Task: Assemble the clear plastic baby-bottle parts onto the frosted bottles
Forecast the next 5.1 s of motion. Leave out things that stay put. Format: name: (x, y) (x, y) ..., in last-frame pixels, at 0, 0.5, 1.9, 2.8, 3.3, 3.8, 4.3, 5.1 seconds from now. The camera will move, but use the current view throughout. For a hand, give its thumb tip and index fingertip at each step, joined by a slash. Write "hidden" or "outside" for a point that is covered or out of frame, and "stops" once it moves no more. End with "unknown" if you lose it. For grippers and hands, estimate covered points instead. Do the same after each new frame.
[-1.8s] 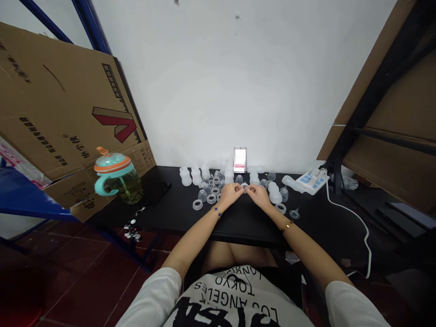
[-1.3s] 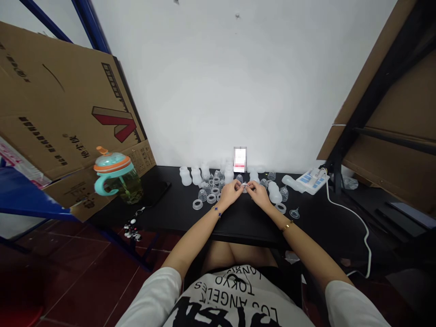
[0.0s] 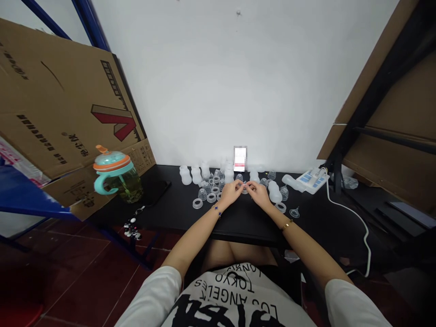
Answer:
frosted baby bottle: (275, 192) (275, 192) (275, 192) (275, 192) (273, 189) (272, 186) (271, 183) (252, 186)
right hand: (246, 186)/(245, 186) (247, 185)/(246, 184) (247, 185)/(245, 183) (245, 186)/(244, 184) (263, 180)/(263, 175) (273, 184)/(274, 180) (267, 181)/(272, 176) (248, 184)/(252, 173)

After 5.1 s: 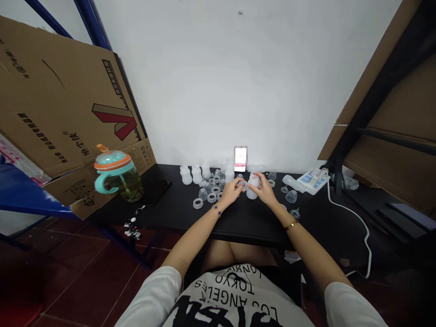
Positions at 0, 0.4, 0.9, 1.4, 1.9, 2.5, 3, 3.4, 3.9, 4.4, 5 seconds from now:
clear bottle collar with nipple: (244, 185) (244, 185) (243, 184) (241, 182) (240, 181) (239, 180) (238, 178) (238, 178) (240, 179) stops
frosted baby bottle: (253, 186) (252, 186) (251, 187) (249, 187) (253, 179) (256, 178) (253, 179) (253, 180) (249, 185) stops
left hand: (244, 184)/(245, 182) (244, 182)/(245, 182) (242, 180)/(243, 179) (242, 178)/(240, 174) (247, 183)/(242, 177) (245, 181)/(240, 174) (241, 178)/(240, 176) (241, 177)/(238, 174) (244, 179)/(240, 174) stops
right hand: (249, 184)/(253, 174) (247, 186)/(253, 171) (245, 191)/(250, 174) (245, 194)/(247, 183) (249, 184)/(255, 178) (250, 182)/(255, 174) (248, 184)/(253, 179) (246, 186)/(251, 181) (244, 191)/(247, 186) stops

